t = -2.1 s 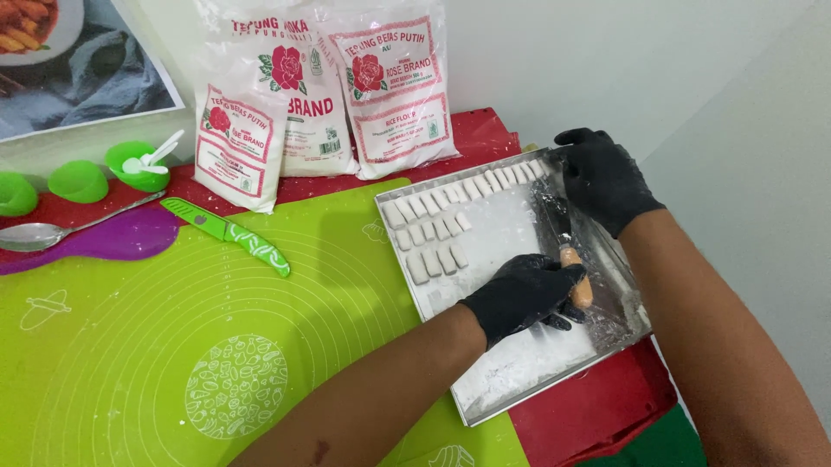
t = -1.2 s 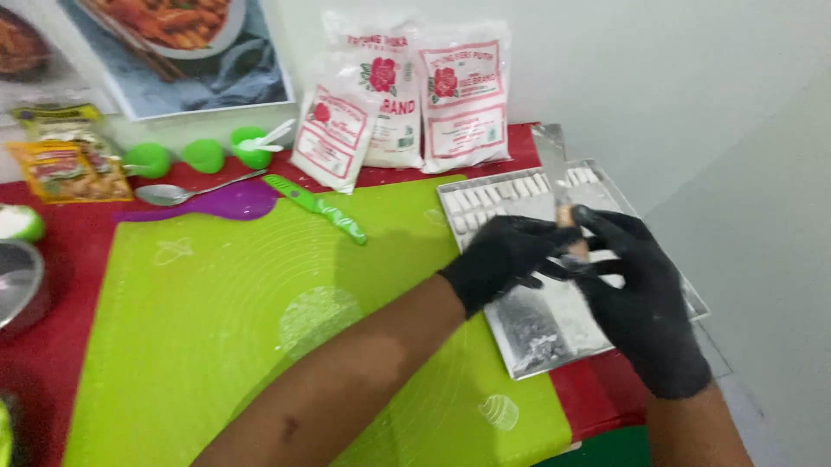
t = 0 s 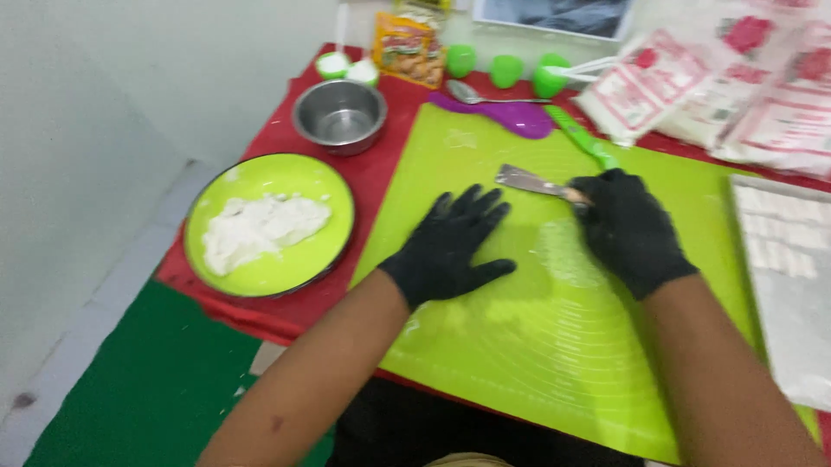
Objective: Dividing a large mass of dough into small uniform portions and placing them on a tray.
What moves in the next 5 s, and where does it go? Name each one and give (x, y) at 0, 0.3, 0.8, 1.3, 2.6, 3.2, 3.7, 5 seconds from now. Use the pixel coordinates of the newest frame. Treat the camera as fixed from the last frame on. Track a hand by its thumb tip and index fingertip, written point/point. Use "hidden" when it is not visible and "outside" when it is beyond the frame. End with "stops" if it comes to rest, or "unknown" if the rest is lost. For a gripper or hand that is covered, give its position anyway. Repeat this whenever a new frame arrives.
metal scraper with wooden handle: (552, 189) (543, 192) (453, 201) (426, 191) stops
green plate with black rim: (269, 224) (269, 224) (269, 224) (276, 223) (406, 240) stops
large mass of white dough: (262, 230) (262, 230) (262, 230) (264, 227) (378, 245) (384, 244) (374, 243) (373, 242)
left hand: (510, 267)/(507, 207) (505, 236)/(506, 196) (420, 159)/(428, 110) (178, 213)/(162, 176) (342, 203)/(356, 172) stops
right hand: (574, 204)/(570, 186) (565, 204)/(560, 190) (492, 196)/(483, 170) (335, 192)/(343, 190) (412, 253)/(405, 239) (430, 260)/(410, 246) (412, 234)/(386, 219) (404, 229)/(390, 194)

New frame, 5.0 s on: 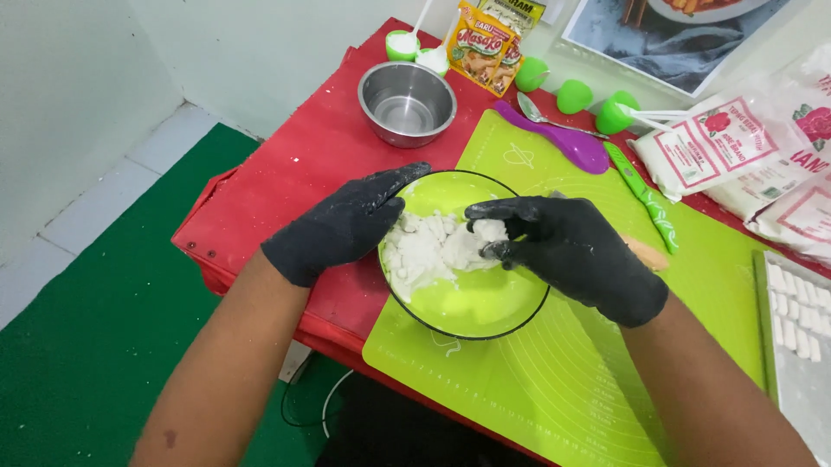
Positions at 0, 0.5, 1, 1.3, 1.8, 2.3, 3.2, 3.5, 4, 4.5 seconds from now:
right hand: (483, 246)/(475, 206) (492, 232)/(483, 216) (499, 262)/(465, 244) (487, 260)/(472, 242) (478, 262)/(466, 244) (484, 259)/(470, 246) (483, 249)/(471, 240) (481, 252)/(470, 243) (474, 250)/(469, 245) (479, 242)/(475, 236)

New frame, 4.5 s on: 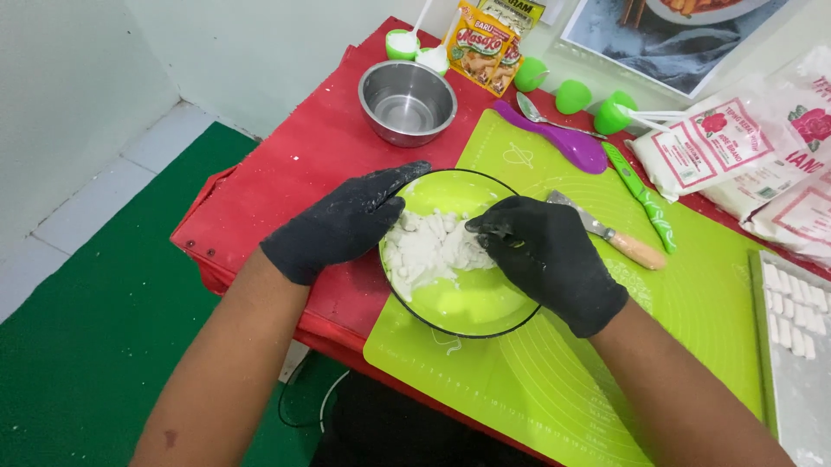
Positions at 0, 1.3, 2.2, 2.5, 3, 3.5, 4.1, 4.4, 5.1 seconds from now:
green plate with black rim: (464, 253) (463, 254) (465, 254) (463, 255) (465, 253) (398, 238) (309, 221) stops
large mass of white dough: (435, 249) (438, 250) (441, 250) (441, 250) (442, 250) (376, 238) (295, 222) (302, 219) (302, 219)
small piece of white dough: hidden (496, 232) (497, 220) (496, 212) (496, 196) (500, 210) (508, 219) (617, 229) (676, 251)
left hand: (411, 202)/(427, 169) (413, 204)/(427, 170) (413, 204)/(427, 172) (410, 203)/(426, 169) (405, 201)/(420, 169) (327, 181)/(338, 158) (239, 164)/(259, 144) (245, 123)/(264, 90) (656, 177)/(654, 168)
right hand: (481, 240)/(477, 235) (489, 240)/(484, 212) (508, 221)/(489, 215) (512, 225)/(486, 224) (495, 203)/(478, 187) (499, 213)/(484, 208) (504, 215)/(484, 218) (614, 237)/(592, 219) (655, 251)/(655, 227)

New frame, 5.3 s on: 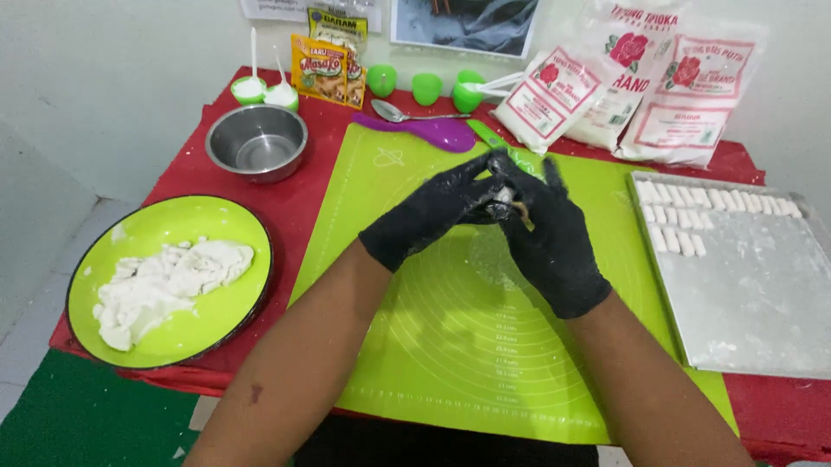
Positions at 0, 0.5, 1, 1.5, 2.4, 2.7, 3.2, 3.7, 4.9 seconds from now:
metal scraper with wooden handle: (519, 211) (519, 211) (519, 211) (519, 211) (494, 188) (522, 170) (483, 159) stops
small piece of white dough: (503, 196) (506, 195) (503, 191) (508, 193) (401, 106) (443, 133) (485, 190) (497, 186) (501, 199)
left hand: (503, 174)/(504, 149) (501, 190)/(509, 170) (489, 173)/(509, 182) (492, 186)/(504, 163) (396, 101)/(406, 97) (448, 130)/(441, 120) (486, 180)/(479, 170) (490, 185)/(488, 172) (494, 203)/(490, 185)
right hand: (486, 197)/(497, 173) (489, 202)/(507, 157) (497, 204)/(509, 178) (495, 207)/(505, 180) (518, 201)/(509, 180) (536, 176)/(542, 162) (479, 201)/(482, 168) (493, 194)/(499, 173) (497, 212)/(501, 189)

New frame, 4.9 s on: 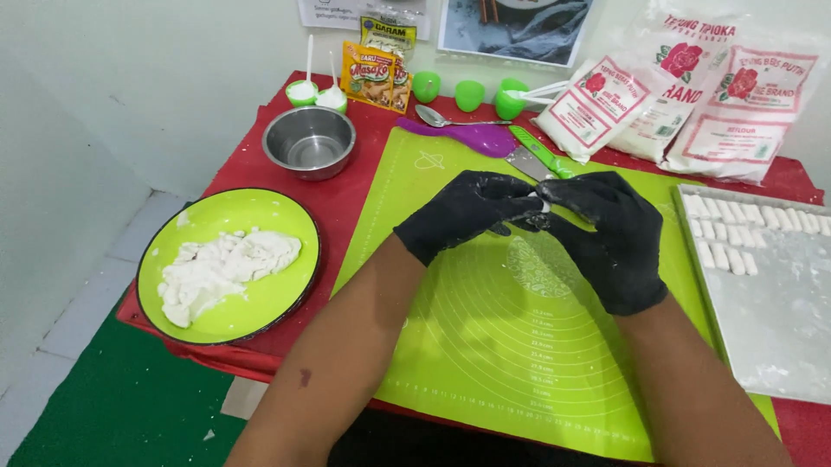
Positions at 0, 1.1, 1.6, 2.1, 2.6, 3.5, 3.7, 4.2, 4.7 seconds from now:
small piece of white dough: (543, 204) (540, 204) (542, 195) (516, 244) stops
left hand: (538, 205)/(533, 188) (538, 209)/(537, 170) (522, 179)/(528, 175) (444, 127)/(465, 113) (469, 154)/(468, 129) (431, 132)/(448, 113) (353, 121)/(395, 94) (397, 110)/(422, 84) (409, 115)/(416, 145)
right hand: (540, 215)/(546, 192) (540, 216)/(540, 193) (542, 199)/(541, 180) (548, 199)/(539, 187) (327, 129)/(314, 122) (317, 90)/(306, 104) (380, 69)/(379, 75) (393, 179)/(395, 119) (386, 85)/(375, 80)

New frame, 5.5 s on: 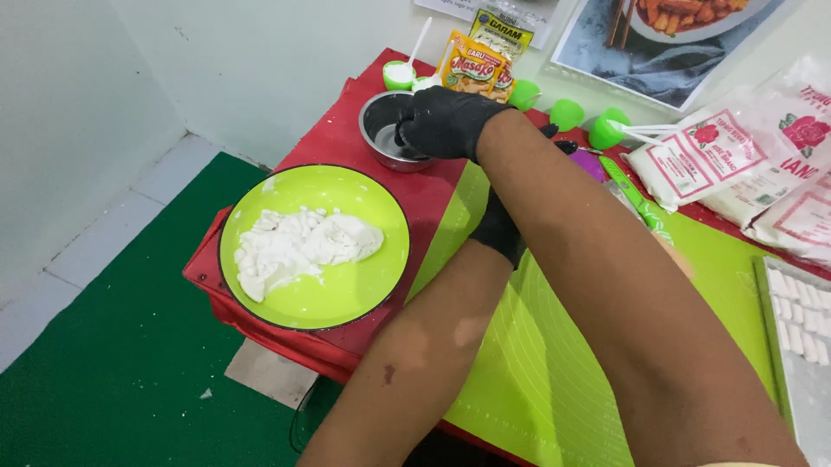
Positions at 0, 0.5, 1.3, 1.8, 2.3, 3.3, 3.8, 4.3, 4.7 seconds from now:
small piece of white dough: hidden hidden hidden (608, 289) (617, 282) (587, 280) (573, 279) (582, 273) (592, 267)
left hand: (509, 133)/(516, 135) (487, 115)/(544, 103) (556, 161)/(622, 166) (596, 167)/(618, 176) (629, 168)/(670, 177) (610, 174)/(679, 186) (540, 161)/(577, 136) (669, 252)/(694, 243) (548, 161)/(569, 136)
right hand: (402, 133)/(410, 134) (515, 211)/(515, 181) (590, 252)/(612, 182) (616, 291)/(615, 273) (634, 280)/(635, 239) (634, 327)/(642, 248) (583, 288)/(593, 253) (816, 279)/(796, 216) (595, 280)/(611, 253)

